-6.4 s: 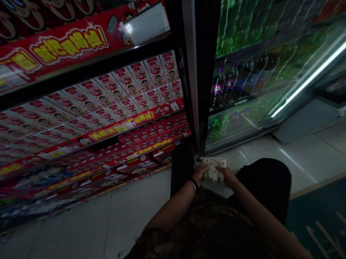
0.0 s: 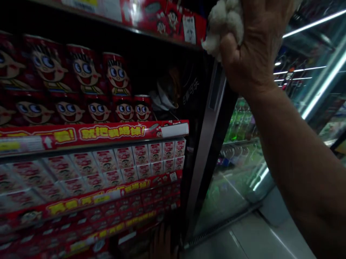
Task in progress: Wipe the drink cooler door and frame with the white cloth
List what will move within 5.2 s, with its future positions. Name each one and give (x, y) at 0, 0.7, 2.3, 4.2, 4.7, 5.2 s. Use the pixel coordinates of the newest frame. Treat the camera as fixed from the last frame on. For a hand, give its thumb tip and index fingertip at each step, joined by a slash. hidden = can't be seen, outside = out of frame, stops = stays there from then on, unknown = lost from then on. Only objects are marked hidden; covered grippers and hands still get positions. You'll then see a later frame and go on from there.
white dotted cloth: (223, 26) (204, 189) (198, 222) hidden (234, 185) (239, 126)
left hand: (174, 246)/(170, 226) (175, 251)/(169, 231) (175, 251)/(168, 233) (172, 239)/(166, 226) (173, 239)/(167, 226) (193, 191)/(186, 173)
right hand: (218, 32)/outside (193, 206)/(188, 196) (193, 238)/(189, 232) unknown

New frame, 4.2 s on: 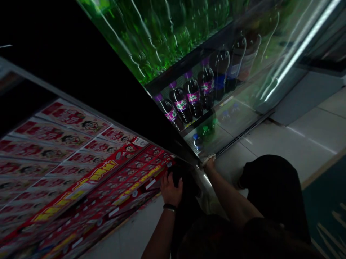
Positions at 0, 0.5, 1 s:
left hand: (179, 178)/(172, 172) (180, 178)/(173, 171) (165, 153)/(138, 142)

